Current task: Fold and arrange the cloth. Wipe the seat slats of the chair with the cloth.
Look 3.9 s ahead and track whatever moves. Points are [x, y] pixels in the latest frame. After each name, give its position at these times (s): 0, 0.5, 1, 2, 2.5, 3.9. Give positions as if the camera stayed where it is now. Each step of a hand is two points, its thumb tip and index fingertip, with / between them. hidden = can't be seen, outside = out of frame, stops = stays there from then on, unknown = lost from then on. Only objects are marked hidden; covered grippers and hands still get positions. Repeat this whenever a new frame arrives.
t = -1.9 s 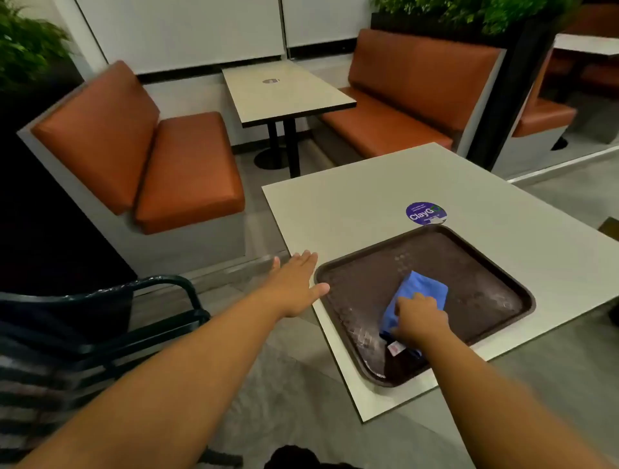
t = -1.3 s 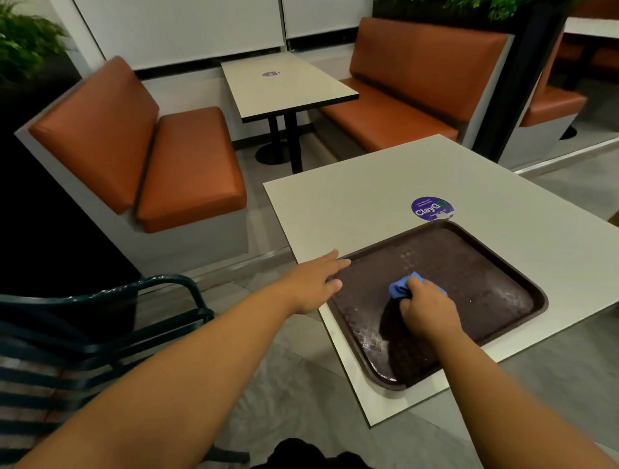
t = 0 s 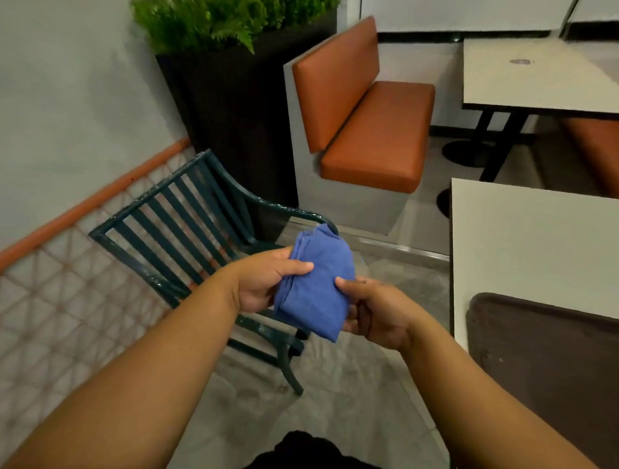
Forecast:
blue cloth: [317, 282] [267, 294] [226, 268] [146, 250] [236, 279] [262, 327]
left hand: [315, 267]/[324, 257] [262, 287]/[275, 263] [215, 259]/[229, 238] [128, 226]/[141, 234] [225, 284]/[232, 269] [241, 320]/[241, 317]
right hand: [332, 280]/[323, 284] [298, 278]/[298, 274] [235, 258]/[224, 252] [164, 234]/[161, 239] [219, 284]/[228, 279] [253, 341]/[258, 317]

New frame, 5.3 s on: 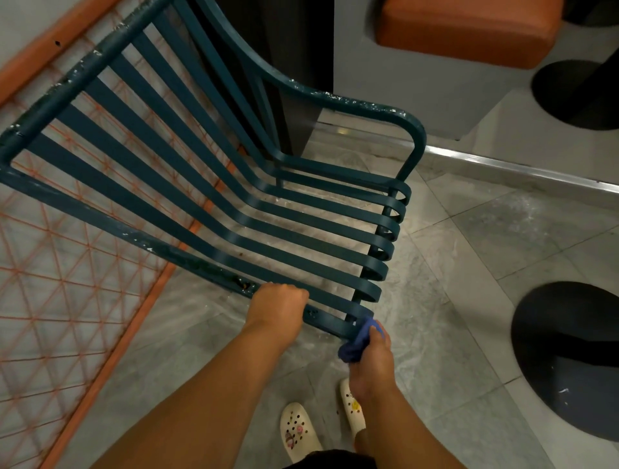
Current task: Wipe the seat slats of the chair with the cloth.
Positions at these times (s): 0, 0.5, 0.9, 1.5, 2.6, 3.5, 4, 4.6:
blue cloth: [359, 341] [361, 348] [353, 345] [338, 321] [309, 303] [305, 299] [281, 291] [267, 290]
left hand: [298, 309]/[298, 293] [296, 309]/[297, 293] [296, 308]/[297, 292] [304, 311]/[303, 277] [232, 318]/[208, 276] [224, 314]/[215, 270] stops
right hand: [366, 334]/[356, 328] [365, 342]/[360, 337] [356, 342]/[347, 334] [332, 337]/[343, 305] [303, 333]/[308, 291] [297, 312]/[309, 278] [275, 316]/[280, 275] [269, 324]/[263, 281]

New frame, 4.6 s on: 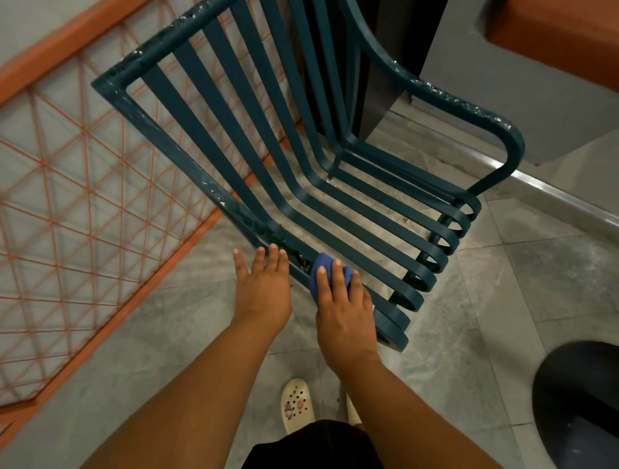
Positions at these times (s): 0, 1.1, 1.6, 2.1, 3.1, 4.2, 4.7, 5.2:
blue cloth: [327, 274] [319, 255] [298, 247] [299, 259] [351, 299] [360, 300] [312, 262] [336, 277]
left hand: [280, 285]/[280, 240] [278, 281]/[283, 238] [256, 277]/[255, 236] [262, 276]/[260, 236] [272, 285]/[268, 243] [295, 288]/[286, 244] [279, 289]/[270, 247] [239, 282]/[246, 237]
right hand: [321, 307]/[326, 264] [313, 266]/[330, 236] [290, 274]/[287, 236] [304, 305]/[294, 262] [362, 359]/[345, 299] [360, 366]/[352, 300] [319, 289]/[306, 242] [327, 307]/[324, 266]

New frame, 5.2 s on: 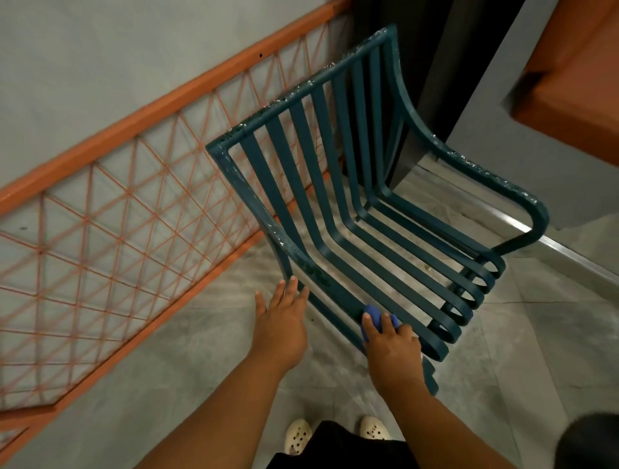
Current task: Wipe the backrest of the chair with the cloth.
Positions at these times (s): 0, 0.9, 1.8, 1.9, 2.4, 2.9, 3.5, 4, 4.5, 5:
blue cloth: [378, 322] [326, 283] [323, 276] [311, 265] [319, 268] [296, 242] [273, 223] [274, 232] [281, 242] [297, 246]
left hand: [295, 316]/[304, 277] [268, 248]/[253, 221] [271, 244]/[259, 218] [271, 244]/[259, 218] [269, 242]/[261, 220] [266, 243]/[262, 221] [258, 233]/[250, 211] [242, 199]/[244, 188] [246, 200]/[248, 187] [291, 241]/[283, 244]
right hand: [369, 349]/[367, 310] [323, 304]/[320, 277] [324, 280]/[323, 258] [310, 275]/[308, 251] [317, 256]/[314, 262] [297, 238]/[301, 226] [270, 253]/[267, 219] [274, 265]/[266, 235] [287, 282]/[277, 253] [319, 267]/[322, 246]

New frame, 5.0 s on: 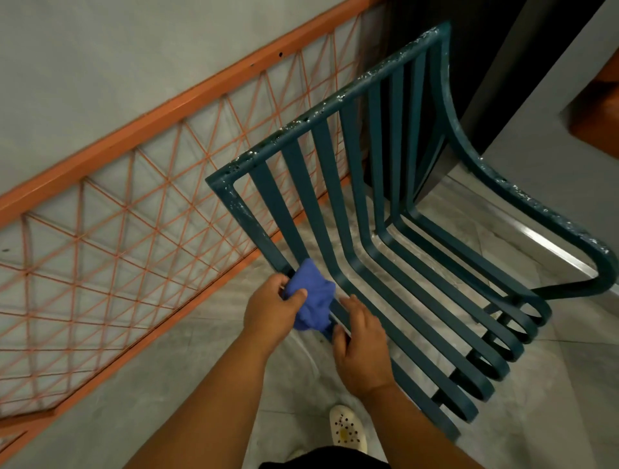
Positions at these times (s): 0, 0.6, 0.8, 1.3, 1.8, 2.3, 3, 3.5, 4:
blue cloth: [310, 296] [304, 288] [296, 268] [286, 258] [289, 269] [270, 242] [259, 225] [250, 216] [240, 196]
left hand: [304, 289]/[295, 292] [313, 315]/[317, 287] [290, 289]/[304, 264] [284, 279]/[291, 254] [267, 303]/[296, 271] [255, 257]/[275, 236] [244, 242]/[261, 216] [233, 225]/[252, 211] [235, 216]/[241, 192]
right hand: [336, 325]/[341, 296] [334, 342]/[336, 314] [332, 341]/[337, 310] [327, 334]/[325, 296] [331, 335]/[323, 295] [326, 334]/[322, 305] [321, 334]/[322, 302] [296, 329]/[290, 272] [276, 278]/[277, 245]

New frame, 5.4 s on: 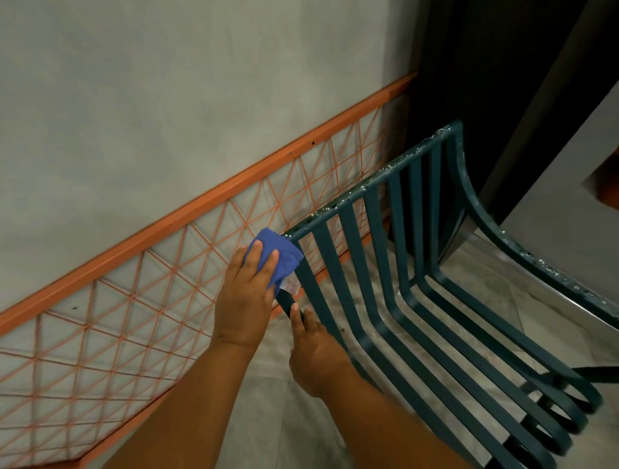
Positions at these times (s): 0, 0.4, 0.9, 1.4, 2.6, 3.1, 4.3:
blue cloth: [276, 256] [283, 247] [268, 248] [287, 231] [299, 234] [305, 219] [336, 201]
left hand: [270, 286]/[270, 251] [279, 257]/[271, 222] [244, 236]/[245, 223] [257, 251]/[257, 239] [233, 223]/[242, 210] [265, 215]/[271, 201] [295, 192]/[302, 186]
right hand: [298, 347]/[295, 300] [286, 293]/[286, 268] [239, 271]/[249, 247] [282, 250]/[272, 225] [241, 241]/[261, 247] [293, 257]/[272, 223] [334, 222]/[322, 195]

